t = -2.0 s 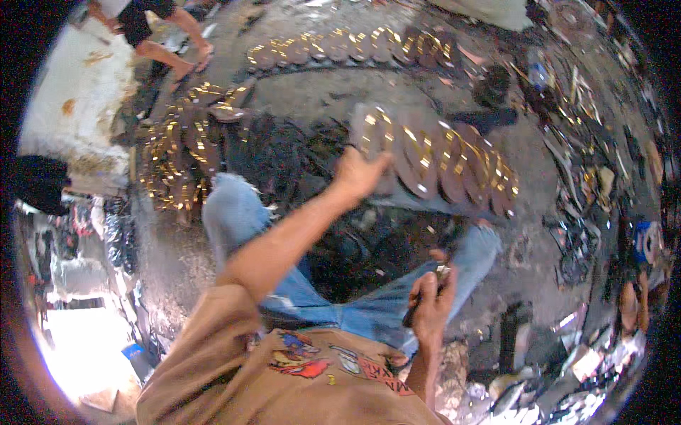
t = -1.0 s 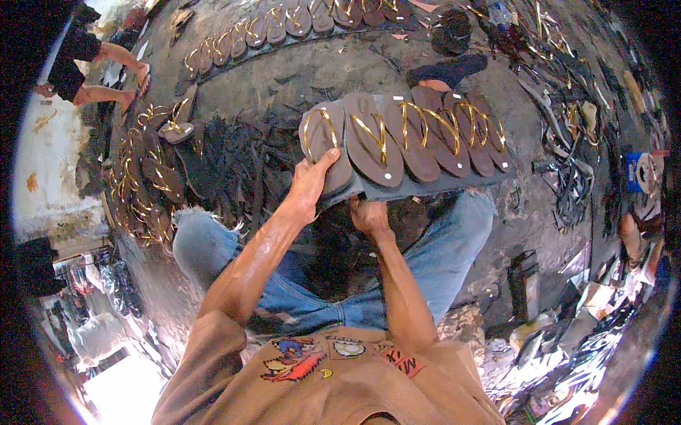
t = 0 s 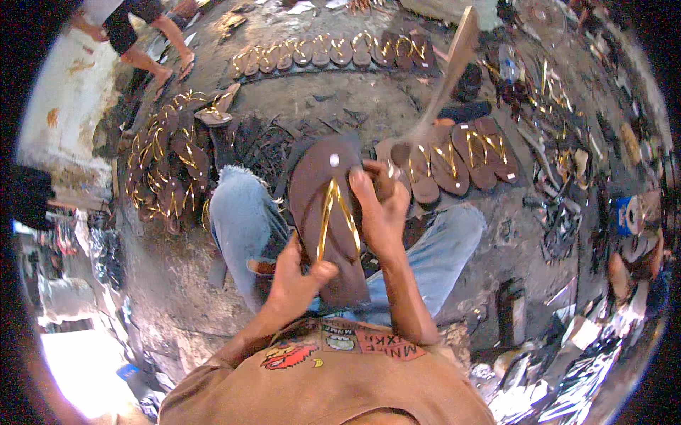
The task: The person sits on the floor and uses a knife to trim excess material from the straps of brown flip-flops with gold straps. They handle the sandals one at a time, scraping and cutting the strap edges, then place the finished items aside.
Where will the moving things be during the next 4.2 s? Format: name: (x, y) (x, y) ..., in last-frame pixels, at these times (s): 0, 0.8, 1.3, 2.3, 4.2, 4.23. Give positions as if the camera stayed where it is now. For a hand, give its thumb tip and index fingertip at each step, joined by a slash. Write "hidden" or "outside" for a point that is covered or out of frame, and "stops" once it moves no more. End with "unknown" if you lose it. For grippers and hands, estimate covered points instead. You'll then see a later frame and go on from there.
long-bladed knife: (435, 104) (329, 241) (311, 158) (354, 218) (344, 292) (344, 288)
brown flip-flop with gold straps: (328, 218) (289, 272) (296, 259) (310, 211) (291, 285) (293, 283)
left hand: (335, 257)/(318, 223) (292, 229)/(293, 217) (298, 217)/(291, 202) (341, 246)/(339, 223) (277, 225)/(289, 220) (280, 225)/(292, 220)
right hand: (354, 173)/(358, 169) (366, 293)/(374, 286) (336, 170)/(345, 191) (389, 279)/(404, 277) (375, 341)/(383, 334) (374, 332)/(382, 325)

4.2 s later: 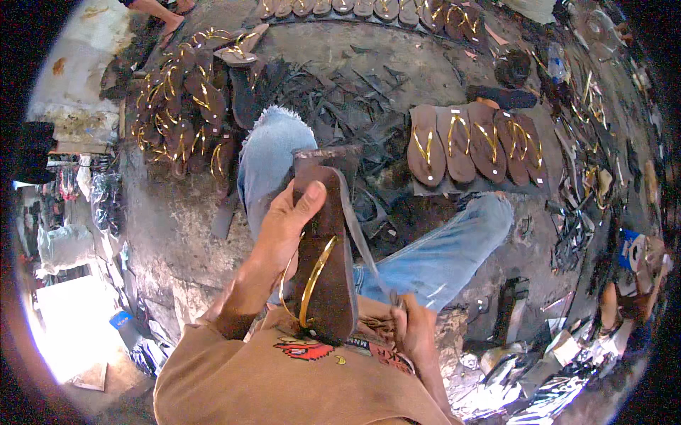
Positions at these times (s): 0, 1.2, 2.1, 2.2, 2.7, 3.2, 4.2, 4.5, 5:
long-bladed knife: (366, 256) (435, 166) (354, 196) (382, 189) (550, 246) (470, 134) (428, 160) (401, 177) hidden
rubber sheet with attached flip-flops: (479, 149) (479, 149) (479, 149) (479, 149) (478, 139) (483, 135) (425, 119) (423, 113) (418, 116)
brown flip-flop with gold straps: (323, 253) (370, 132) (330, 184) (341, 193) hidden hidden hidden hidden hidden
brown flip-flop with gold straps: (426, 147) (426, 147) (426, 147) (426, 147) (420, 136) (437, 122) (365, 120) stops
brown flip-flop with gold straps: (456, 143) (456, 143) (456, 143) (456, 143) (450, 135) (461, 123) (393, 123) (394, 123) (393, 131)
left hand: (320, 183)/(329, 177) (391, 124)/(389, 117) (357, 231)/(353, 203) (360, 235)/(357, 207) (424, 155)/(406, 153) (441, 149)/(419, 131) (376, 130)/(371, 142) (370, 126)/(368, 137) (372, 131)/(369, 139)
right hand: (390, 308)/(399, 302) (431, 212)/(426, 214) (404, 246)/(401, 241) (404, 226)/(399, 226) (529, 257)/(508, 251) (456, 165)/(468, 162) (421, 205)/(420, 204) (404, 200)/(410, 215) (394, 168)/(406, 173)

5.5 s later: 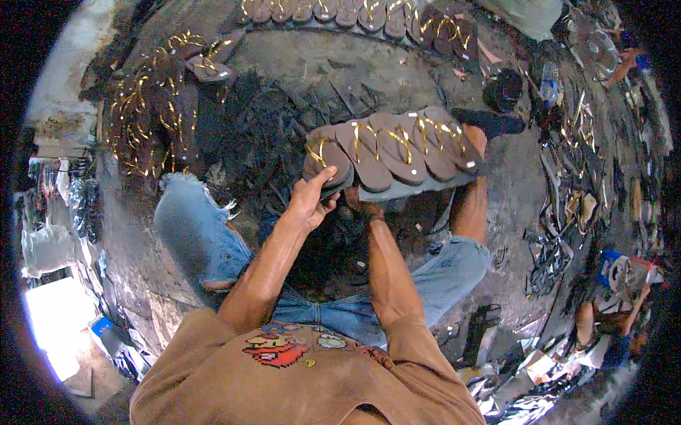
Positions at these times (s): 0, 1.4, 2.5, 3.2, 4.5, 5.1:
long-bladed knife: hidden (390, 229) (338, 162) (478, 265) (278, 157) (425, 225)
brown flip-flop with gold straps: (328, 159) (257, 329) (254, 306) (265, 220) (271, 249) (270, 322)
left hand: (332, 170)/(329, 175) (250, 247)/(272, 234) (231, 228)/(251, 206) (290, 210)/(306, 188) (294, 313)/(291, 275) (252, 235)/(269, 221)
right hand: (339, 182)/(348, 179) (381, 317)/(375, 302) (353, 194)/(352, 199) (434, 309)/(423, 293) (320, 215)/(329, 208) (380, 282)/(389, 268)

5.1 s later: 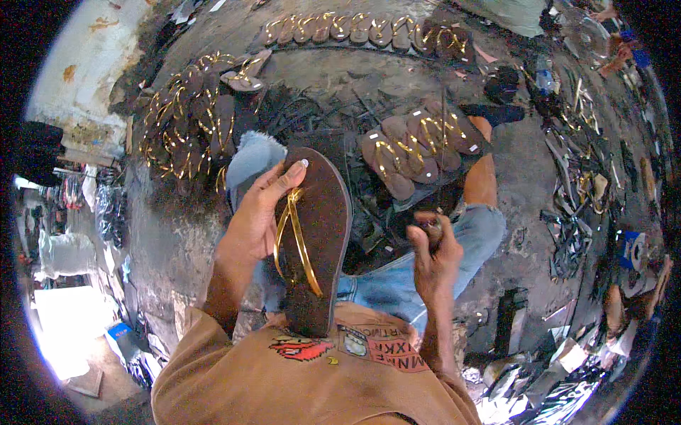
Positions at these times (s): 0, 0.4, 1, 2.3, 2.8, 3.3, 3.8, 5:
long-bladed knife: (441, 175) (345, 259) (301, 177) (374, 209) (313, 196) (314, 200) (510, 187) (481, 225)
brown flip-flop with gold straps: (313, 240) (301, 260) (305, 245) (333, 200) (312, 212) (309, 207) (241, 124) hidden
left hand: (303, 170)/(314, 166) (282, 194)/(297, 192) (314, 207)/(318, 207) (348, 225)/(345, 206) (322, 244)/(324, 229) (314, 238)/(320, 224) (241, 143)/(254, 128) (392, 180)/(389, 184)
right hand: (409, 229)/(416, 220) (386, 336)/(386, 322) (359, 225)/(366, 222) (405, 284)/(410, 277) (372, 249)/(378, 247) (368, 254)/(376, 253) (500, 204)/(482, 207) (469, 241)/(451, 242)

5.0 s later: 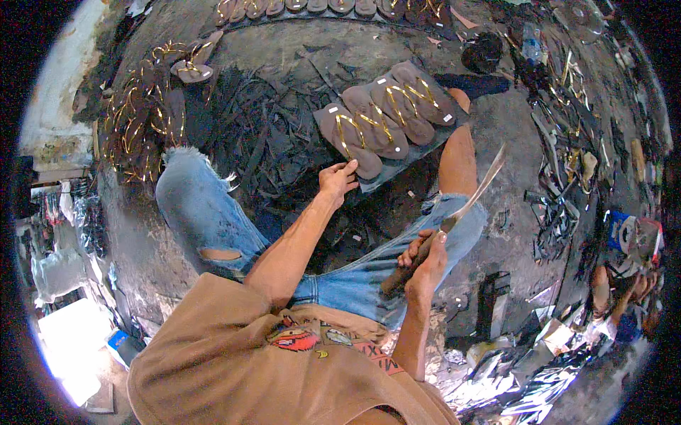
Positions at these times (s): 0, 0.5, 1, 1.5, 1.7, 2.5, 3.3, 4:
long-bladed knife: (456, 217) (422, 179) (353, 164) (348, 162) (343, 145) (320, 115) (304, 253) (221, 184)
rubber sheet with attached flip-flops: (388, 122) (371, 113) (366, 116) (368, 119) (384, 113) (377, 124) stops
brown flip-flop with gold straps: (349, 140) (315, 126) (308, 131) (309, 130) (315, 126) (264, 176) (232, 295) (228, 273)
left hand: (357, 160)/(355, 164) (330, 122)/(322, 138) (317, 130)/(317, 147) (321, 134)/(331, 145) (319, 128)/(328, 141) (278, 213)/(280, 200) (214, 217)/(227, 201) (245, 232)/(245, 213)
right hand: (442, 235)/(423, 235) (396, 226)/(399, 216) (367, 205)/(377, 214) (351, 172)/(358, 168) (345, 166)/(351, 155) (313, 146)/(315, 152) (349, 320)/(351, 312) (291, 220)/(310, 224)

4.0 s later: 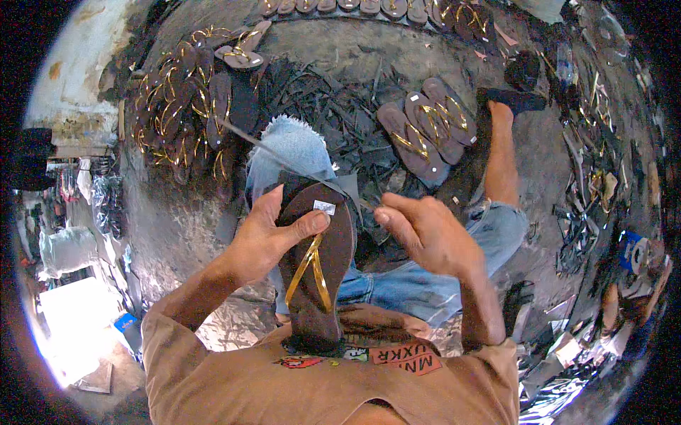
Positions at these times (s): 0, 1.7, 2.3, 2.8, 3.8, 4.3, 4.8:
long-bladed knife: (298, 170) (351, 224) (304, 154) (427, 115) (299, 185) (456, 147) (382, 188)
brown flip-flop with gold straps: (316, 263) (315, 205) (310, 196) (351, 259) (330, 270) (356, 133) (347, 200)
left hand: (330, 221)/(321, 203) (337, 249)/(337, 229) (327, 243)/(328, 221) (336, 191)/(343, 177) (348, 216)/(347, 203) (407, 155)/(397, 141) (377, 231)/(369, 207)
right hand: (377, 213)/(386, 219) (379, 291)/(386, 281) (356, 212)/(364, 209) (384, 202)/(389, 185) (380, 209)/(383, 188) (444, 211)/(434, 204) (422, 275)/(430, 267)

